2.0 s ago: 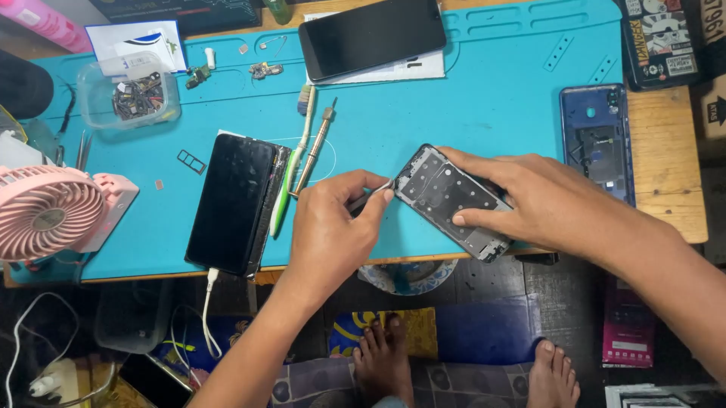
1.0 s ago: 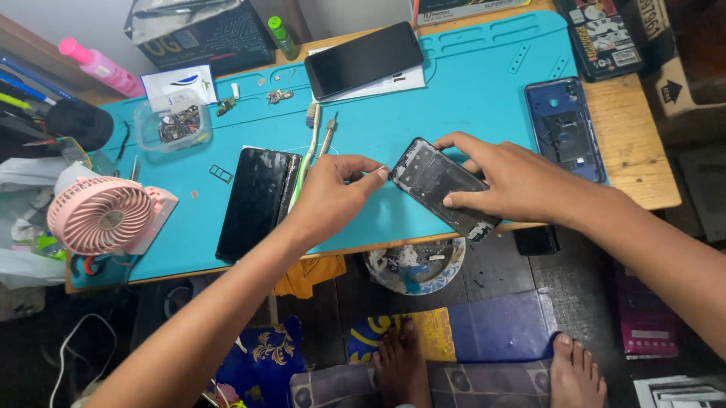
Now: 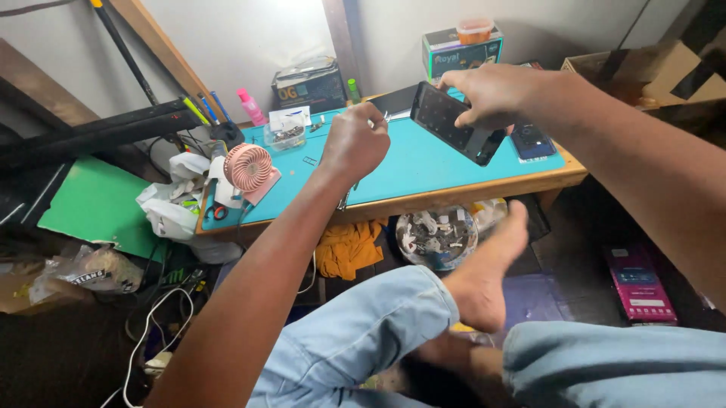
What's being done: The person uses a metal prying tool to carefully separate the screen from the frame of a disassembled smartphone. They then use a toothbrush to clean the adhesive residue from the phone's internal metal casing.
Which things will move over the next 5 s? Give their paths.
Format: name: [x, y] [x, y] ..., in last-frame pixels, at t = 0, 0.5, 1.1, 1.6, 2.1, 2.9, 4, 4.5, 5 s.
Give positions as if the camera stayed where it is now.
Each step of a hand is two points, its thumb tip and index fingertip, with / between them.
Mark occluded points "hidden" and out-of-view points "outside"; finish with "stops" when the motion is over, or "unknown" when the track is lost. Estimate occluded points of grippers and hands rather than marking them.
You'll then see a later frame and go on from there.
disassembled phone mid-frame: [459, 122] [459, 122] [435, 133] [448, 136] [460, 141] [457, 146] [457, 144] stops
metal tweezers prying tool: [378, 120] [378, 86] [345, 195] [386, 191] [424, 187] [409, 146] [404, 153] [413, 155] [413, 159]
left hand: [380, 125]/[385, 131] [382, 82]/[390, 91] [356, 191]/[360, 198] [314, 274]/[321, 279] [439, 182]/[429, 195] [413, 144]/[414, 146] [409, 149]/[412, 149] [419, 151]/[420, 149] [421, 154]/[422, 152]
right hand: [460, 124]/[444, 95] [458, 123]/[446, 93] [437, 132]/[431, 115] [452, 135]/[448, 121] [465, 138]/[457, 126] [455, 146]/[451, 128] [461, 159]/[446, 131] [448, 156]/[445, 123] [448, 156]/[446, 123]

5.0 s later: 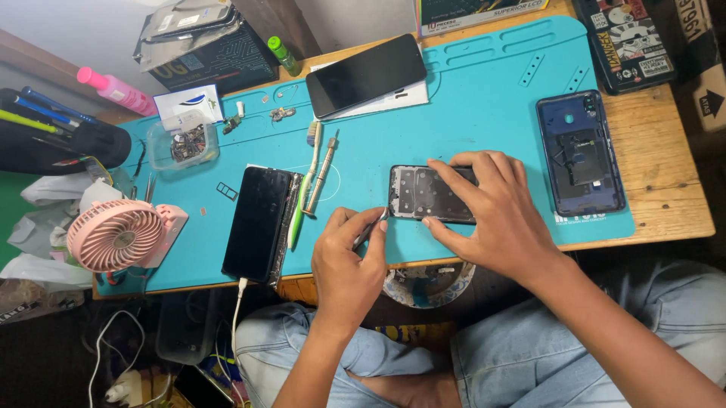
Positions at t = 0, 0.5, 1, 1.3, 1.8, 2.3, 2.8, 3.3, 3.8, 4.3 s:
left hand: [381, 223]/[386, 211] [381, 226]/[387, 213] [383, 223]/[386, 211] [379, 224]/[385, 211] [380, 218]/[385, 208] [383, 216]/[385, 204] [377, 215]/[385, 203] [377, 212]/[385, 202] [380, 210]/[386, 203] [383, 209]/[388, 204]

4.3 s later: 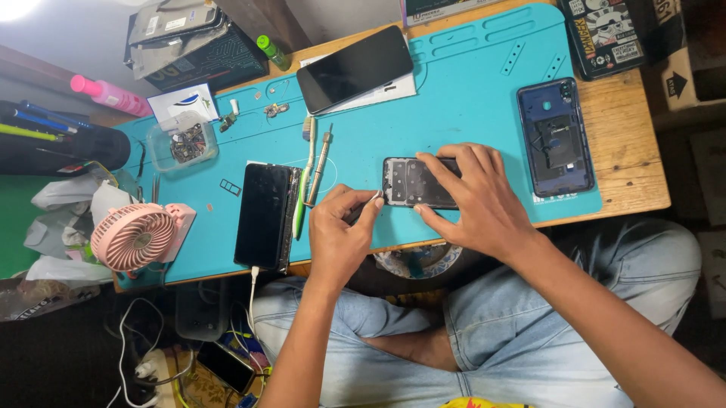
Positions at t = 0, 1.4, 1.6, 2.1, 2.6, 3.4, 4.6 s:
disassembled phone mid-frame: [437, 184] [435, 183] [435, 183] [437, 183] [436, 183] [436, 184] [438, 199]
metal tweezers prying tool: [363, 207] [363, 208] [365, 204] [365, 199] [361, 209] [363, 216] [367, 222]
left hand: [377, 201]/[381, 196] [374, 200]/[377, 189] [382, 196]/[379, 191] [376, 192]/[382, 189] [372, 200]/[373, 205] [373, 210]/[374, 217] [376, 217]/[376, 223]

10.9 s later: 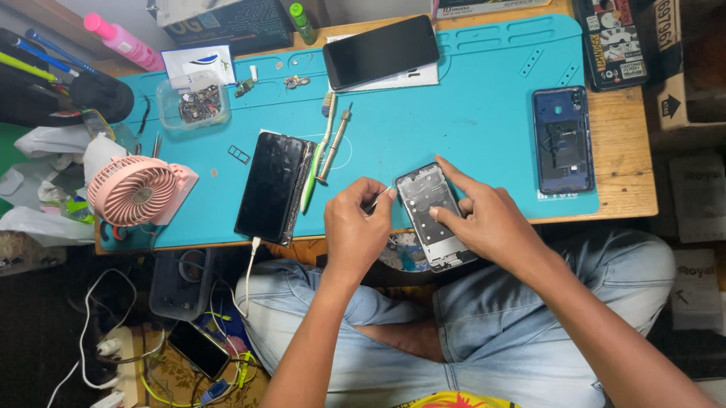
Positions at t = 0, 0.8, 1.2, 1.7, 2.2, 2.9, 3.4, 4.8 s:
disassembled phone mid-frame: [437, 216] [437, 217] [437, 218] [436, 218] [436, 217] [435, 217] [428, 224] [425, 227]

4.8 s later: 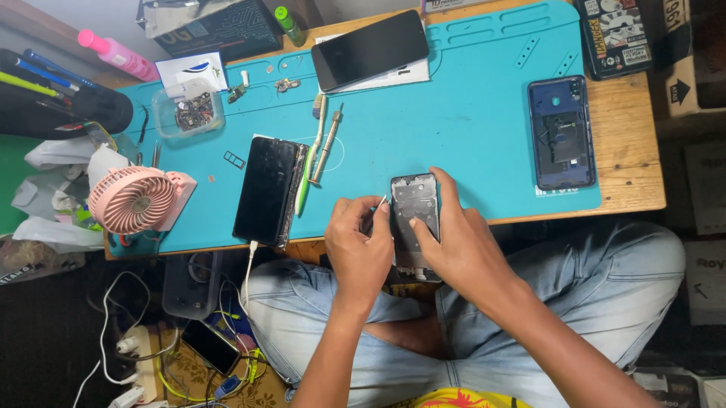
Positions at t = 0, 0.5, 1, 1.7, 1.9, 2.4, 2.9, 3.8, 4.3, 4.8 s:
disassembled phone mid-frame: [417, 228] [418, 228] [417, 228] [418, 229] [417, 224] [420, 198] stops
metal tweezers prying tool: [375, 213] [376, 213] [376, 212] [378, 215] [371, 212] [375, 189] [375, 187] [379, 186] [379, 187] [380, 176]
left hand: [381, 207]/[385, 205] [382, 207]/[385, 204] [383, 208]/[386, 206] [385, 210]/[386, 210] [377, 205]/[380, 205] [380, 185]/[384, 182] [384, 183]/[386, 180] [386, 181]/[389, 177] [388, 183]/[388, 178] [387, 171]/[388, 168]
right hand: [418, 221]/[431, 173] [420, 221]/[432, 174] [420, 221]/[432, 174] [418, 223]/[432, 175] [420, 217]/[431, 170] [422, 197]/[428, 144] [422, 195]/[429, 145] [420, 194]/[430, 142] stops

